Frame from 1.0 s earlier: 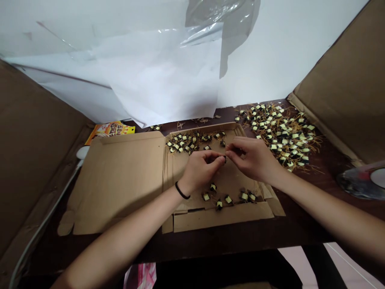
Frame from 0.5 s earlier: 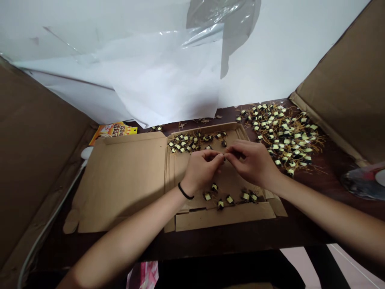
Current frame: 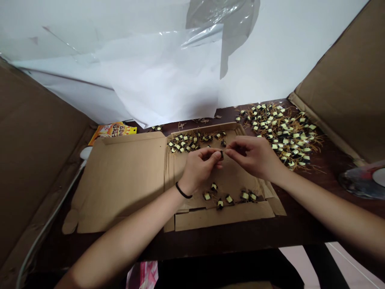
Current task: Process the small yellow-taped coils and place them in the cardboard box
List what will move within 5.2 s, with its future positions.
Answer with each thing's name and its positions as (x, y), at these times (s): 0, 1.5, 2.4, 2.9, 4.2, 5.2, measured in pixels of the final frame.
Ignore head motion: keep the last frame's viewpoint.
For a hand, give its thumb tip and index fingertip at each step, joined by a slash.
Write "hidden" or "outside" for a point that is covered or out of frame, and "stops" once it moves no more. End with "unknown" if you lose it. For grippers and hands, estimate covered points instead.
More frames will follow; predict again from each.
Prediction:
small yellow-taped coil: (220, 156) (222, 157) (224, 159) (215, 149) (220, 154) (220, 153)
left hand: (223, 153)/(223, 154) (224, 154)/(223, 157) (226, 158)/(226, 159) (220, 148)/(214, 147) (224, 153)/(219, 152) (223, 151)/(217, 151)
right hand: (226, 150)/(228, 156) (225, 152)/(227, 157) (229, 149)/(228, 154) (230, 138)/(227, 146) (227, 147)/(234, 150) (228, 149)/(231, 151)

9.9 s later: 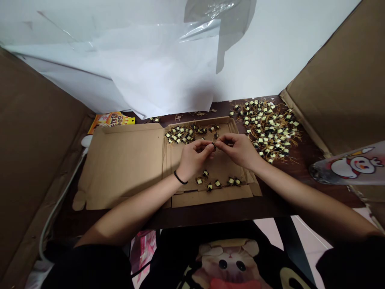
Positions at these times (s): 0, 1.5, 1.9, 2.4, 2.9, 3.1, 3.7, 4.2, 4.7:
right hand: (215, 142)/(216, 147) (216, 142)/(219, 147) (218, 142)/(222, 147) (221, 143)/(224, 147) (217, 142)/(219, 147) (217, 141)/(220, 147) (219, 145)/(221, 149) (220, 143)/(221, 147) (213, 144)/(217, 149)

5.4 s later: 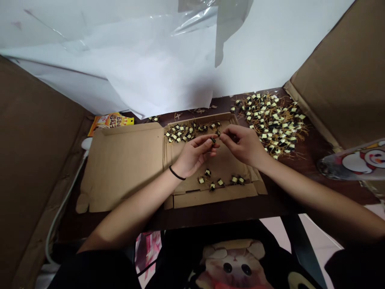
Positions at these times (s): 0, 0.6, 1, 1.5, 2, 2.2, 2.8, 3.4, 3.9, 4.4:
right hand: (221, 136)/(223, 142) (215, 142)/(216, 141) (216, 142)/(213, 141) (214, 145)/(214, 145) (212, 152)/(213, 146) (211, 153)/(214, 147) (213, 146)/(211, 139) (214, 146)/(214, 141) (218, 141)/(213, 140) (220, 137)/(222, 141)

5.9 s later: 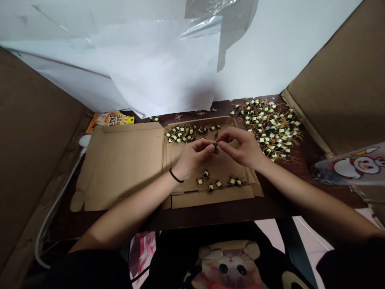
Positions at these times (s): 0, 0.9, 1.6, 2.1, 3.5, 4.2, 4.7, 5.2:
right hand: (220, 142)/(219, 145) (217, 144)/(221, 147) (217, 143)/(221, 148) (217, 148)/(214, 150) (219, 150)/(211, 150) (217, 152)/(210, 149) (217, 143)/(215, 146) (218, 143)/(216, 149)

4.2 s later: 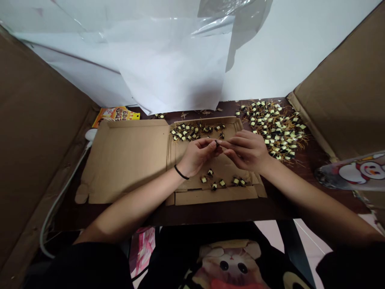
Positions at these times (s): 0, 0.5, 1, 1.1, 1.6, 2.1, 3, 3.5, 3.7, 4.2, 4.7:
right hand: (223, 151)/(216, 147) (223, 142)/(221, 144) (223, 142)/(222, 148) (224, 142)/(224, 147) (225, 140)/(226, 146) (222, 143)/(225, 148) (225, 142)/(224, 146) (224, 142)/(223, 147) (224, 143)/(226, 147) (226, 143)/(226, 148) (229, 128)/(222, 131)

